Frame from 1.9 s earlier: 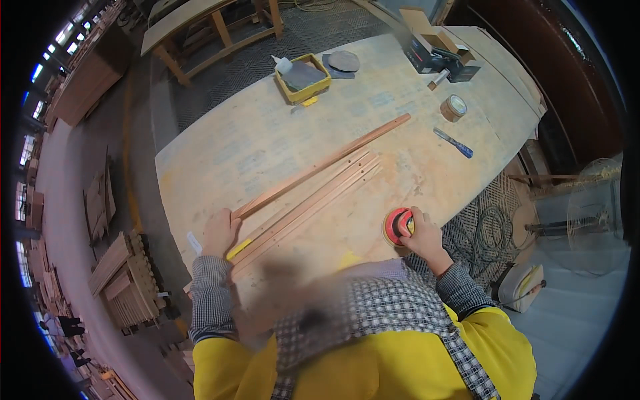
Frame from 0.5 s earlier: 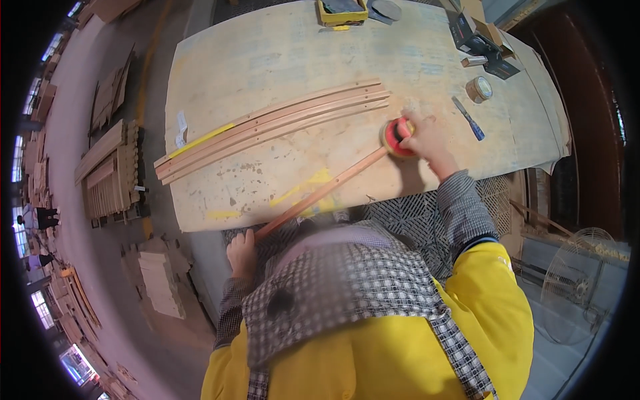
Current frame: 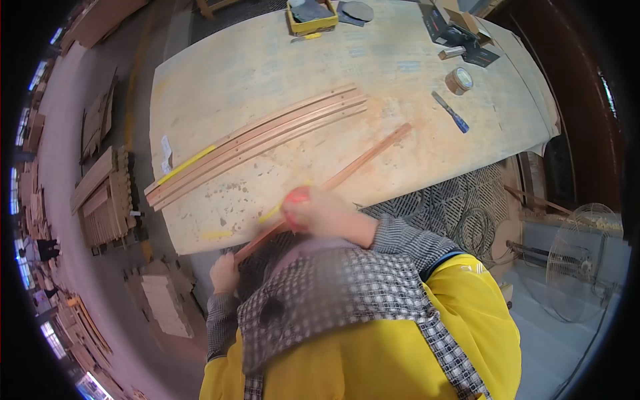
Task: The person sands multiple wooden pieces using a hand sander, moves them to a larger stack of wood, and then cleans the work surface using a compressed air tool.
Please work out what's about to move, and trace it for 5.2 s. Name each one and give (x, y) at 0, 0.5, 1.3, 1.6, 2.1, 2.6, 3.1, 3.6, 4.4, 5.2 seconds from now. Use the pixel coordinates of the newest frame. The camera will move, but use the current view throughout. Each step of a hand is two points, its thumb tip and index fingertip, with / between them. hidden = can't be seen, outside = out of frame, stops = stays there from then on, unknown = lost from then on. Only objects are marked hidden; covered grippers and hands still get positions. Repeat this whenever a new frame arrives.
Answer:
red orbital hand sander: (298, 208) (382, 146) (282, 217) (275, 220) (394, 130) (290, 213) (290, 207) (329, 183) (277, 213) (401, 128)
single wooden strip: (325, 187) (322, 189) (320, 192) (314, 194) (312, 192) (320, 189) (321, 188) (315, 190) stops
left hand: (234, 262)/(232, 261) (232, 262)/(228, 260) (237, 258)/(233, 258) (235, 256)/(231, 257) (234, 256)/(230, 255) (234, 253)/(231, 250) (242, 251)/(238, 248) (240, 250)/(236, 248) (240, 254)/(237, 251) (236, 248)/(232, 251)
right hand: (306, 221)/(295, 208) (388, 152)/(387, 128) (285, 227)/(274, 217) (279, 238)/(272, 232) (403, 139)/(400, 110) (296, 224)/(282, 215) (293, 217)/(278, 200) (331, 192)/(322, 170) (280, 224)/(264, 211) (407, 135)/(410, 106)

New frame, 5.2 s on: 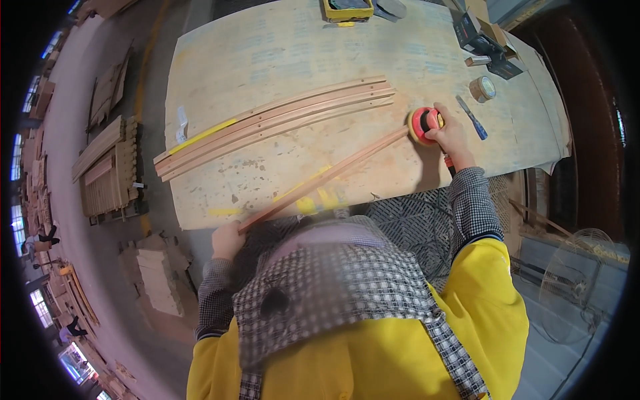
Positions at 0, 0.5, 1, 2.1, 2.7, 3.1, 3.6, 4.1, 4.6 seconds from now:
red orbital hand sander: (425, 126) (301, 188) (374, 142) (330, 165) (328, 167) (424, 140) (395, 169) (392, 163) (393, 154)
single wooden strip: (330, 174) (332, 172) (329, 177) (314, 183) (312, 185) (315, 179) (152, 225) (323, 23) (318, 177)
left hand: (243, 228)/(239, 231) (245, 230)/(245, 226) (245, 230)/(239, 226) (242, 235)/(241, 229) (233, 243)/(227, 240) (231, 236)/(240, 235) (56, 291)/(55, 271) (322, 117)/(313, 113) (287, 207)/(286, 203)
right hand: (431, 133)/(435, 106) (304, 200)/(292, 184) (382, 151)/(383, 123) (341, 176)/(333, 143) (335, 181)/(328, 154) (427, 145)/(443, 121) (405, 181)/(415, 143) (400, 177)/(402, 138) (390, 165)/(396, 129)

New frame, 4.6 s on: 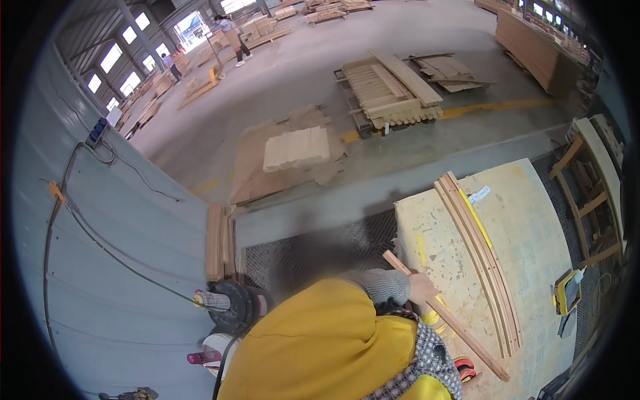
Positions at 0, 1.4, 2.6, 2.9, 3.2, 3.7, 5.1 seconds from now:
red orbital hand sander: (464, 370) (485, 380) (450, 311) (489, 378) (480, 355) (467, 337) (467, 345)
single wooden strip: (450, 320) (435, 323) (441, 324) (437, 321) (439, 317) (429, 317) (429, 315)
left hand: (423, 299)/(424, 297) (396, 272)/(392, 266) (405, 274)/(402, 269) (398, 268)/(398, 262) (401, 268)/(399, 263) (387, 270)/(387, 267) (393, 258)/(390, 254)
right hand: (455, 370)/(484, 366) (478, 385)/(497, 380) (443, 319)/(449, 306) (482, 384)/(501, 377) (475, 365)/(492, 354) (463, 344)/(471, 340) (465, 345)/(473, 340)

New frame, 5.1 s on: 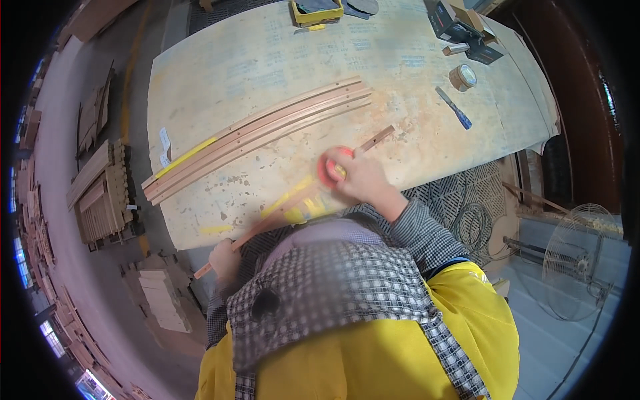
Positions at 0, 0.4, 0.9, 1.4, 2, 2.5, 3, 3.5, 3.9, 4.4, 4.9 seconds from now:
red orbital hand sander: (337, 168) (384, 133) (259, 217) (362, 144) (288, 197) (344, 152) (283, 200) (399, 135) (404, 145) (396, 140) (394, 140)
single wooden strip: (302, 196) (301, 194) (299, 193) (300, 194) (296, 191) (288, 201) (301, 192) (304, 192) (279, 186) (253, 164) (257, 149)
left hand: (234, 246)/(231, 249) (240, 245)/(237, 239) (242, 246)/(241, 235) (241, 241)/(236, 237) (239, 244)/(235, 243) (240, 242)/(235, 245) (241, 255)/(241, 240) (244, 257)/(237, 248) (218, 242)/(212, 240) (200, 207)/(192, 207) (196, 190)/(186, 186)
right hand: (336, 174)/(332, 159) (393, 142)/(397, 110) (269, 223)/(249, 213) (372, 153)/(369, 127) (303, 205)/(285, 187) (358, 159)/(359, 124) (295, 213)/(275, 194) (401, 143)/(417, 118) (407, 153)/(431, 127) (400, 145)/(418, 118) (396, 146)/(419, 123)

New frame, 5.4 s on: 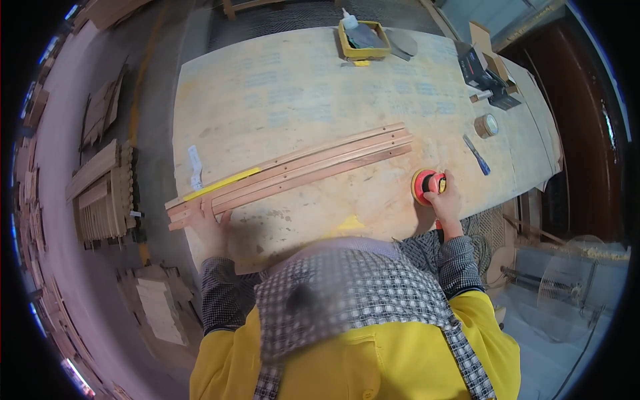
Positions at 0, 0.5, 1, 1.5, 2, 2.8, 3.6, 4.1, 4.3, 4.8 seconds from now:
red orbital hand sander: (428, 186) (440, 160) (444, 164) (444, 164) (444, 164) (444, 164) hidden hidden hidden hidden
single wooden strip: (295, 182) (284, 188) (281, 186) (286, 186) (276, 187) hidden hidden hidden hidden hidden
bundle of wooden strips with yellow tape: (289, 169) (284, 175) (284, 173) (291, 171) (282, 165) (318, 231) (223, 292) (148, 280) (135, 266) (106, 236)
left hand: (227, 212)/(208, 197) (245, 207)/(224, 186) (157, 216)/(174, 202) (173, 193)/(185, 193) (174, 192)/(178, 194) (247, 322)/(242, 324) (223, 376)/(218, 371) (165, 362)/(167, 357) (157, 355)/(160, 351) (115, 312)/(117, 309)
right hand: (430, 193)/(447, 171) (443, 159)/(456, 139) (418, 133)/(415, 129) (417, 131)/(414, 127) (393, 170)/(396, 159) (375, 174)/(353, 174) (223, 273)/(214, 235) (131, 265)/(123, 229) (109, 225)/(115, 222) (88, 196)/(91, 195)

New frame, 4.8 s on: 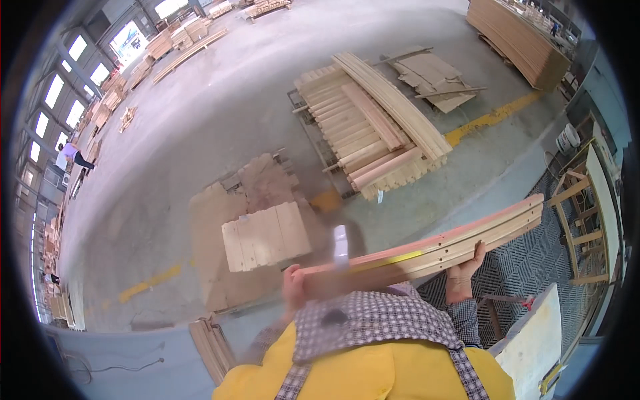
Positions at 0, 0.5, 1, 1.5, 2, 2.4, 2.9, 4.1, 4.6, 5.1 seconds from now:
bundle of wooden strips with yellow tape: (420, 257) (426, 155) (402, 109) (363, 94) (345, 114) (347, 122) (358, 134) (353, 126) stops
left hand: (297, 272)/(296, 265) (339, 213)/(332, 211) (354, 202)/(350, 212) (350, 171)/(354, 179) (364, 168)/(368, 174) (362, 158)/(368, 165) (371, 165)/(376, 172) (378, 184)/(378, 189) (373, 231)/(373, 234) (418, 254)/(420, 257)
right hand: (482, 244)/(470, 228) (468, 145)/(454, 139) (420, 90)/(405, 95) (370, 96)/(362, 104) (344, 115)/(342, 118) (346, 119)/(345, 123) (355, 128)/(361, 132) (429, 168)/(430, 167) (449, 153)/(451, 155) (406, 138)/(405, 139)

